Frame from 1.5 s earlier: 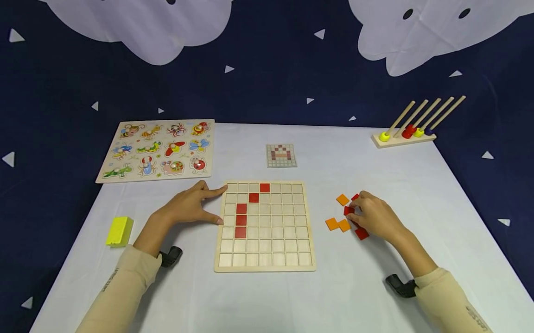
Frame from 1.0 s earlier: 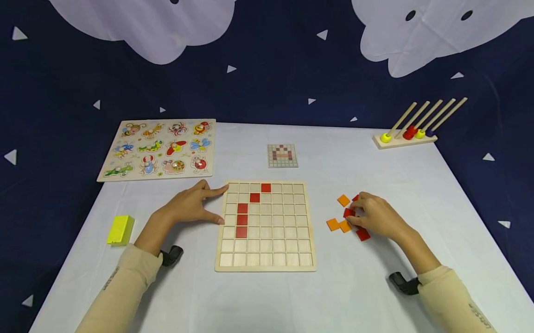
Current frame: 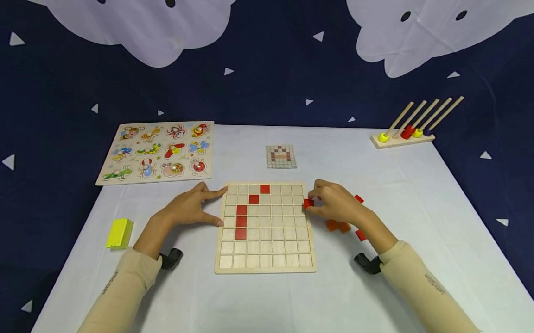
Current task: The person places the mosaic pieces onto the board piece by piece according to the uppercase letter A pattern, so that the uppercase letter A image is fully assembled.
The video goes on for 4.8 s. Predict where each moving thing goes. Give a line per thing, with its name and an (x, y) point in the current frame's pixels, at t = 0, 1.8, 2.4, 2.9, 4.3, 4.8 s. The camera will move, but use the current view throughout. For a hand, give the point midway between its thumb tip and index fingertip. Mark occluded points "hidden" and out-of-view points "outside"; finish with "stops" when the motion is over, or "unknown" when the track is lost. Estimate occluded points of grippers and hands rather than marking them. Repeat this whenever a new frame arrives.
red mosaic tile: (308, 203) (275, 199) stops
red mosaic tile: (359, 199) (359, 199) hidden hidden (354, 198) (334, 196)
right hand: (309, 207) (277, 201) (320, 190) (352, 195) (356, 199) (335, 199)

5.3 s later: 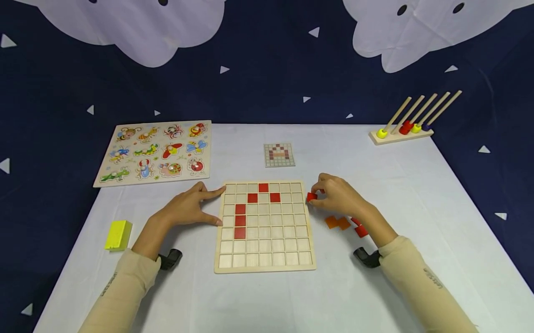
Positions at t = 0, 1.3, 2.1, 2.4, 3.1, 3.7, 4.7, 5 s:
red mosaic tile: (311, 197) (286, 208) stops
red mosaic tile: (356, 220) (356, 220) hidden hidden (358, 218) (346, 214) (301, 215) (291, 217)
right hand: (312, 200) (287, 212) (331, 209) (347, 214) (360, 221) (349, 218) (302, 219) (292, 221)

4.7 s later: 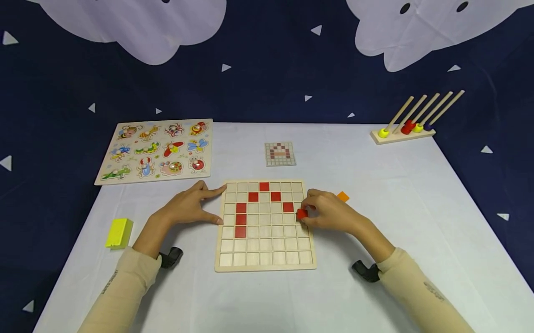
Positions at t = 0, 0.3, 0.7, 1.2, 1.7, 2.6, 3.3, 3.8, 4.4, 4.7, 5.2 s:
red mosaic tile: (301, 215) (291, 216) stops
red mosaic tile: (363, 231) (363, 231) (363, 231) (363, 231) (363, 230) (363, 230) (357, 229) (329, 226) (304, 227) (296, 229) (290, 229)
right hand: (302, 219) (292, 220) (290, 221) (290, 220) (325, 221) (365, 234) (358, 235) (331, 232) (305, 233) (297, 234) (291, 233)

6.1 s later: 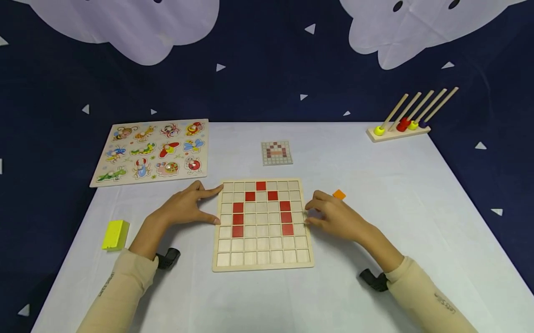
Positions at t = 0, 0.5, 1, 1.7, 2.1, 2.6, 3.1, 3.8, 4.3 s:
orange mosaic tile: (339, 194) (339, 194) (339, 195) (328, 199) (308, 204) (284, 210) (267, 215) (252, 217) (249, 218)
right hand: (306, 218) (333, 200) (342, 197) (330, 202) (310, 207) (286, 214) (268, 219) (253, 221) (250, 221)

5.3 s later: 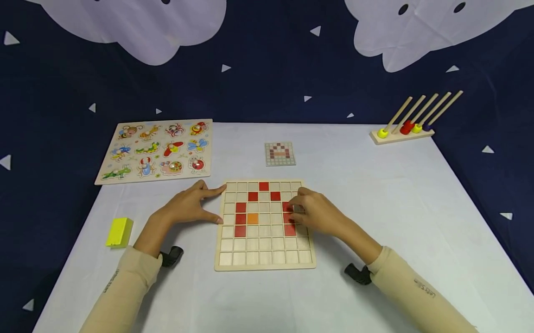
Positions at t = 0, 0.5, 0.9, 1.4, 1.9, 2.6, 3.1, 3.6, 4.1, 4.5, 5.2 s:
orange mosaic tile: (331, 221) (331, 221) (331, 223) (319, 218) (294, 212) (268, 216) stops
right hand: (289, 213) (326, 223) (333, 227) (321, 223) (296, 217) (272, 218) (267, 219) (266, 220) (296, 216) (326, 219) (347, 225)

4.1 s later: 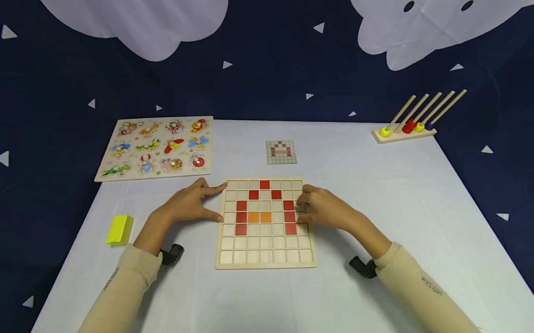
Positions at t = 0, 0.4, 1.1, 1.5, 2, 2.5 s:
orange mosaic tile: hidden hidden (345, 222) (342, 222) (325, 218) (299, 213)
right hand: (297, 215) (327, 218) (348, 224) (345, 226) (330, 221) (304, 217)

